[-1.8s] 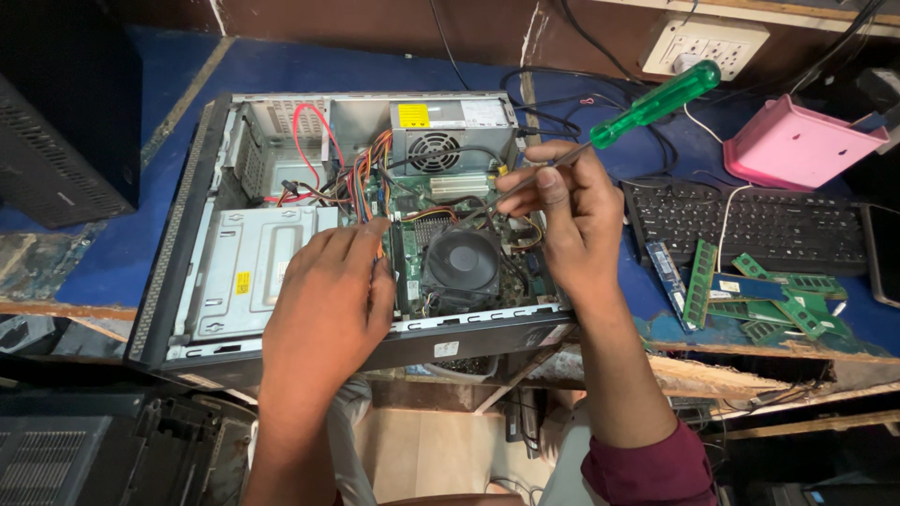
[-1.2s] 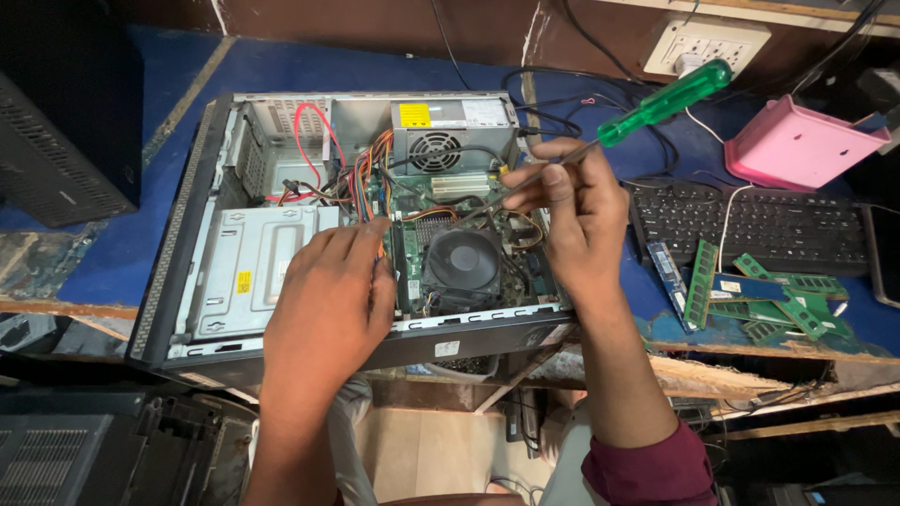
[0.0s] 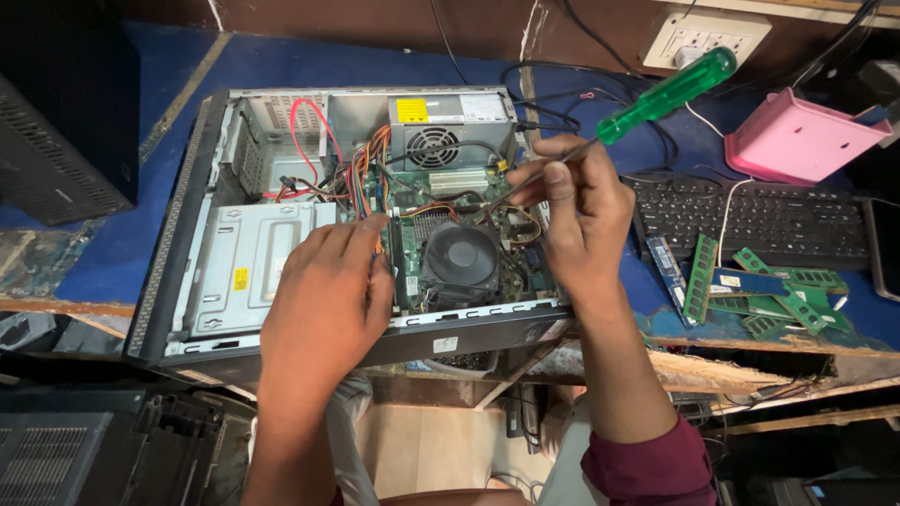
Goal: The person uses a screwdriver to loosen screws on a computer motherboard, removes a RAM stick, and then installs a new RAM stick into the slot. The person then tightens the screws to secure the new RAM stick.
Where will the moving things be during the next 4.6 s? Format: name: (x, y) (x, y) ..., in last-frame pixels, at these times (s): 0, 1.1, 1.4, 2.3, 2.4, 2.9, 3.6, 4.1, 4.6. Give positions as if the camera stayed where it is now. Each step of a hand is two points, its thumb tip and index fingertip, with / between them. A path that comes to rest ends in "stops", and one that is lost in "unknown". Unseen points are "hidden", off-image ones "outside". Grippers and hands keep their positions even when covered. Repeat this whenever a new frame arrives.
green-handled screwdriver: (593, 141) (613, 136) (610, 135) (612, 134) (611, 134) (618, 131) (620, 126) (626, 124) (632, 128)
right hand: (552, 160)/(543, 144) (572, 158)/(559, 141) (569, 156)/(556, 142) (569, 153)/(559, 138) (570, 152)/(559, 138) (576, 153)/(565, 136) (579, 155)/(570, 136) (586, 154)/(577, 133) (588, 158)/(586, 132)

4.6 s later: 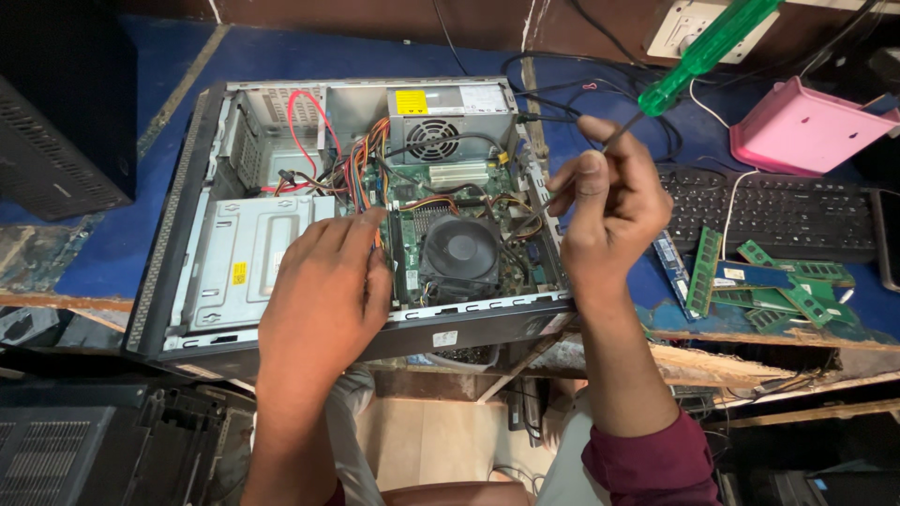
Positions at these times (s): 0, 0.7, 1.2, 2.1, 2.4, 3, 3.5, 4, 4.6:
green-handled screwdriver: (633, 119) (623, 112) (607, 112) (545, 154) (543, 158) (555, 142) (605, 139) (625, 87) (613, 95)
right hand: (589, 151)/(586, 123) (584, 152)/(581, 122) (568, 158)/(557, 136) (509, 217)/(516, 207) (506, 222)/(513, 211) (519, 206)/(532, 204) (575, 189)/(567, 185) (594, 131)/(583, 121) (579, 136)/(569, 127)

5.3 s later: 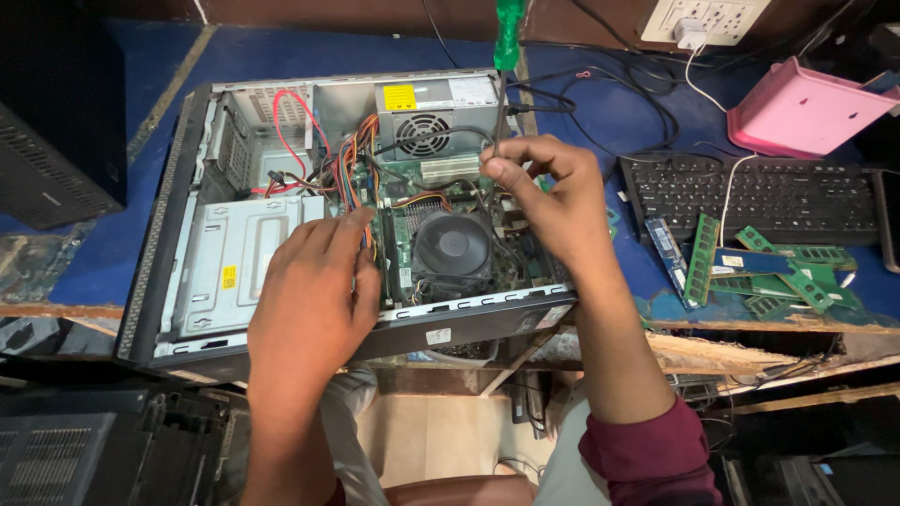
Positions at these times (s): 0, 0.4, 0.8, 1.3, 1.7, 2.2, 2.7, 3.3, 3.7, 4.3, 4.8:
green-handled screwdriver: (502, 87) (494, 85) (490, 86) (489, 82) (541, 70) (533, 72) (521, 68) (528, 66) (531, 67) (545, 67) (519, 98)
right hand: (492, 165)/(489, 157) (491, 164)/(486, 153) (490, 165)/(485, 156) (490, 167)/(486, 159) (504, 152)/(497, 149) (501, 154)/(494, 153) (496, 164)/(489, 153) (498, 162)/(492, 156) (499, 163)/(494, 156) (524, 156)/(518, 147) (498, 202)/(493, 191)

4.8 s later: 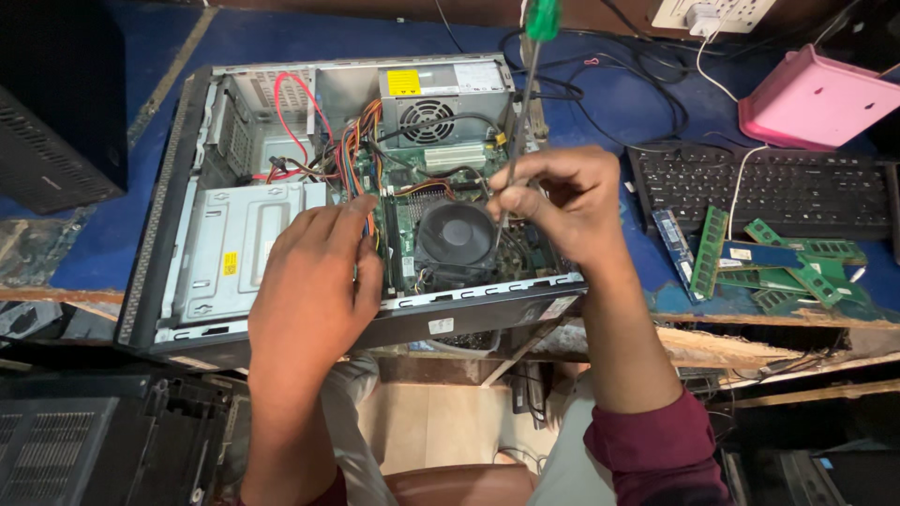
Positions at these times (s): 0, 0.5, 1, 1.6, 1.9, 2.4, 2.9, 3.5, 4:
green-handled screwdriver: (530, 82) (510, 88) (516, 100) (550, 112) (545, 108) (529, 95) (546, 105) (606, 61) (581, 80)
right hand: (506, 190)/(501, 178) (497, 198)/(491, 187) (493, 209)/(493, 196) (496, 224)/(510, 207) (499, 212)/(517, 205) (503, 202)/(501, 193) (499, 211)/(513, 203) (540, 151)/(520, 151) (505, 162)/(489, 166)

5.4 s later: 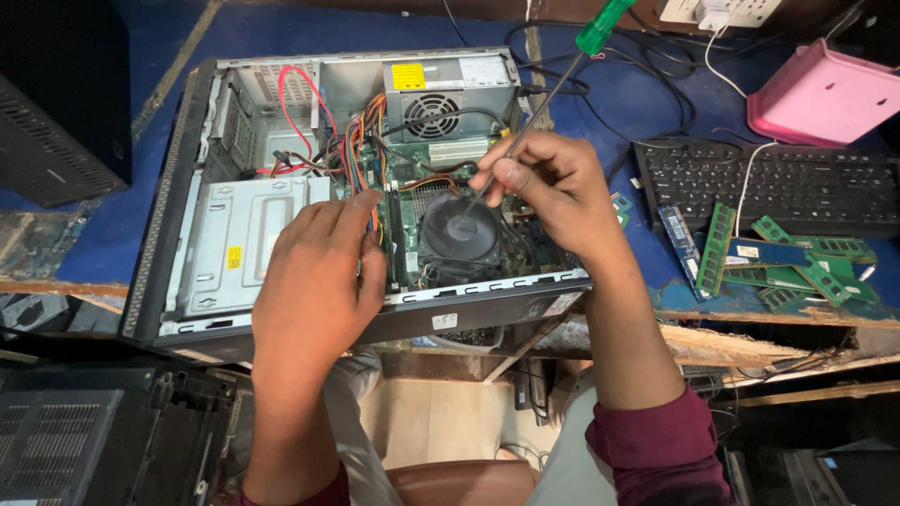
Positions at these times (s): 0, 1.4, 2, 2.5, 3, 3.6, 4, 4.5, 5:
green-handled screwdriver: (565, 76) (570, 69) (621, 50) (556, 63) stops
right hand: (500, 166)/(486, 166) (500, 166)/(486, 166) (540, 132)/(524, 134) (502, 157)/(491, 164) stops

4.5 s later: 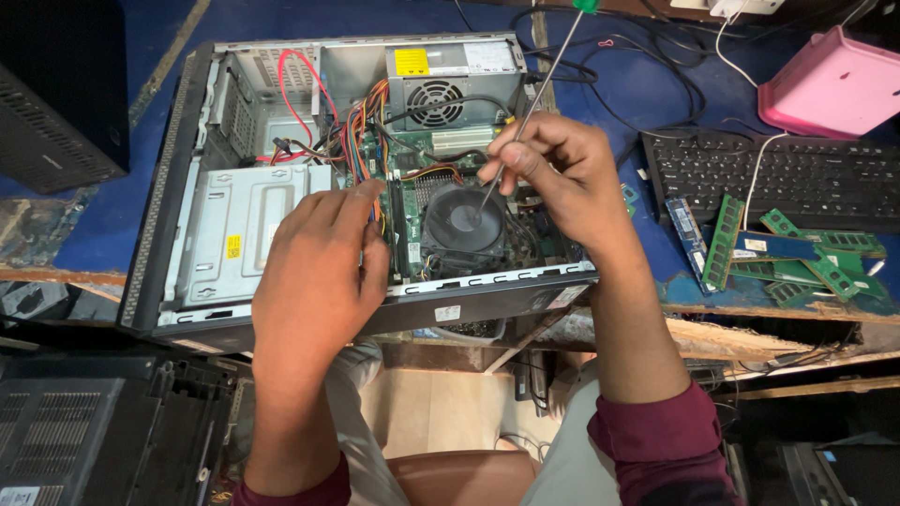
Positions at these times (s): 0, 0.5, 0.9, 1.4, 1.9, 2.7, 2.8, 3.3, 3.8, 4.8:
green-handled screwdriver: (564, 48) (564, 47) (562, 49) (565, 49) (565, 49) (566, 52) (561, 48) (565, 50) (570, 53) (600, 68)
right hand: (507, 147)/(494, 152) (507, 146)/(496, 152) (508, 145)/(496, 152) (506, 146)/(495, 150) (507, 146)/(496, 152) (506, 146)/(495, 147) (506, 145)/(495, 148) (507, 144)/(496, 147) (507, 144)/(496, 145) (516, 138)/(502, 134)

